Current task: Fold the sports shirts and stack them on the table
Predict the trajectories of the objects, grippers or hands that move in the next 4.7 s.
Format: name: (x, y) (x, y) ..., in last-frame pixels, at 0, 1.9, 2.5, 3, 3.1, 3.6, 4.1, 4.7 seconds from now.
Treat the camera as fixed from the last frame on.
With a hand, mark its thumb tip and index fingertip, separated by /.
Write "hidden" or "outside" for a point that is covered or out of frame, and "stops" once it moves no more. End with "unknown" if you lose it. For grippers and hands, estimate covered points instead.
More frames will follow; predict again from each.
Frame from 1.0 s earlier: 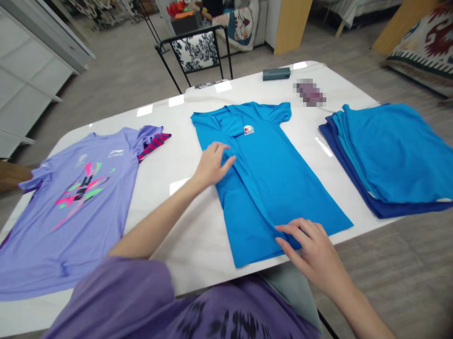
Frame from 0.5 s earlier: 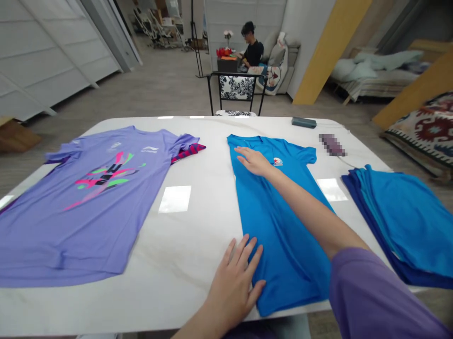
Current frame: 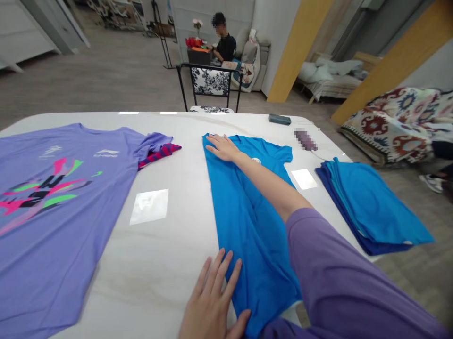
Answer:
bright blue sports shirt: (253, 217) (313, 265) (251, 227) (253, 215) (251, 217) (277, 296) outside (259, 249)
right hand: (208, 150)/(208, 140) outside (262, 299)/(259, 260) (262, 294)/(259, 251) (261, 297)/(258, 253) outside/(285, 305) outside (293, 211)/(290, 195)

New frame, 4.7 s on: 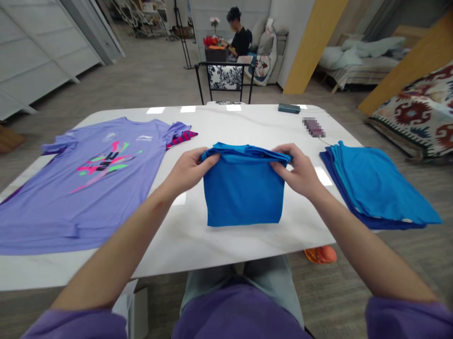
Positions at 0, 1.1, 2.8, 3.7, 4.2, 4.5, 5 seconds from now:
bright blue sports shirt: (244, 186) (237, 171) (368, 169) (381, 183) stops
left hand: (217, 157)/(216, 164) (219, 210)/(223, 203) unknown
right hand: (272, 164)/(272, 154) (263, 206)/(257, 199) (447, 153)/outside unknown

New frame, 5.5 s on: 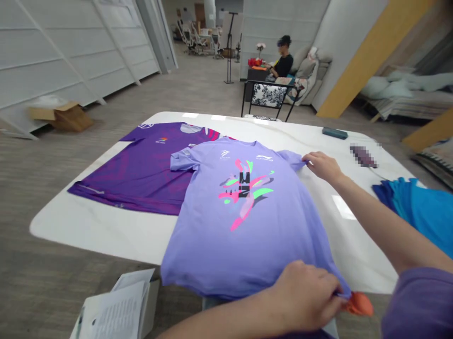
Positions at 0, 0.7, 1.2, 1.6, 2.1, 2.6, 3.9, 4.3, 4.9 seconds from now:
lavender printed sports shirt: (248, 207) (300, 227) (298, 225) (293, 223) (288, 194) (306, 183) (327, 207) (330, 212) (304, 199)
left hand: (355, 318)/(344, 305) (270, 175)/(264, 164) (274, 178)/(266, 166) (282, 168)/(274, 158) (281, 141)/(273, 135) (292, 185)/(292, 170) (251, 248)/(248, 245) (270, 238)/(271, 226) (256, 156)/(251, 149)
right hand: (309, 163)/(303, 162) (318, 174)/(318, 164) (351, 183)/(351, 177) (317, 171)/(317, 162) (307, 146)/(310, 139) (326, 183)/(328, 168) (429, 282)/(421, 276) (407, 268)/(396, 248) (349, 160)/(352, 160)

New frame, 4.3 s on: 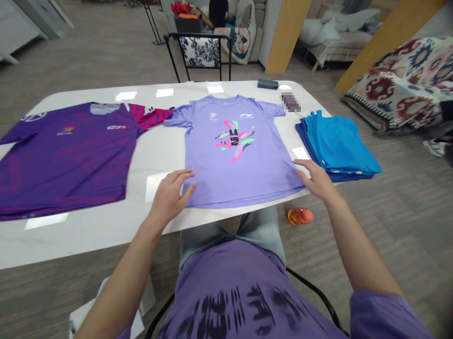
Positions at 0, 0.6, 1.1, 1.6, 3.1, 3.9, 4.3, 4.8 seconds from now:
lavender printed sports shirt: (235, 149) (232, 148) (229, 143) (229, 143) (264, 147) (261, 148) (260, 151) (252, 152)
left hand: (194, 187)/(195, 178) (184, 121)/(178, 115) (174, 115)/(174, 115) (173, 112)/(165, 110) (235, 76)/(232, 87) (226, 142)/(224, 132) (228, 146)/(223, 132) (233, 147)/(227, 133)
right hand: (296, 174)/(292, 163) (268, 105)/(274, 105) (248, 135)/(249, 123) (235, 185)/(234, 159) (265, 189)/(259, 186) (253, 207)/(250, 208) (244, 218)/(244, 194) (213, 106)/(214, 105)

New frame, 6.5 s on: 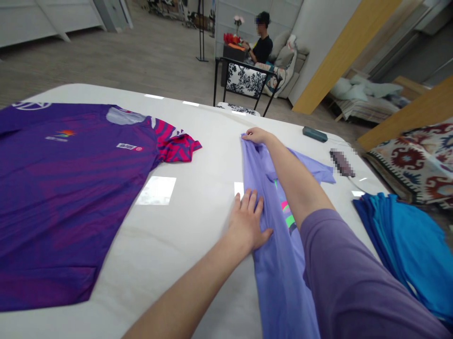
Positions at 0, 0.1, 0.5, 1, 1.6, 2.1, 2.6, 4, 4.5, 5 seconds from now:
lavender printed sports shirt: (287, 235) (285, 236) (297, 239) (297, 239) (298, 246) (307, 251) (314, 242) (340, 260) (292, 247) (285, 245)
left hand: (274, 228)/(261, 198) (273, 228)/(260, 197) (274, 212)/(263, 191) (277, 214)/(262, 190) (277, 217)/(264, 191) (278, 220)/(264, 192) (274, 161)/(267, 151) (323, 134)/(320, 139) (267, 158)/(255, 145) (280, 151)/(274, 150)

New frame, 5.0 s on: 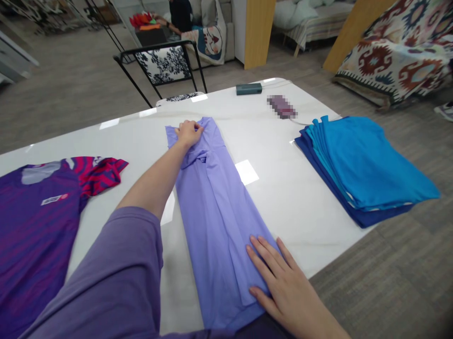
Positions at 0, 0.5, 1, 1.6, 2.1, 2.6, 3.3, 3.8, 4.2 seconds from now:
lavender printed sports shirt: (219, 217) (217, 210) (223, 226) (218, 282) hidden (212, 217) (215, 214) hidden (388, 160)
left hand: (202, 128)/(199, 129) (225, 134)/(217, 124) (221, 198)/(220, 182) outside unknown
right hand: (255, 286)/(244, 250) (243, 279)/(240, 237) (265, 309)/(258, 261) outside unknown

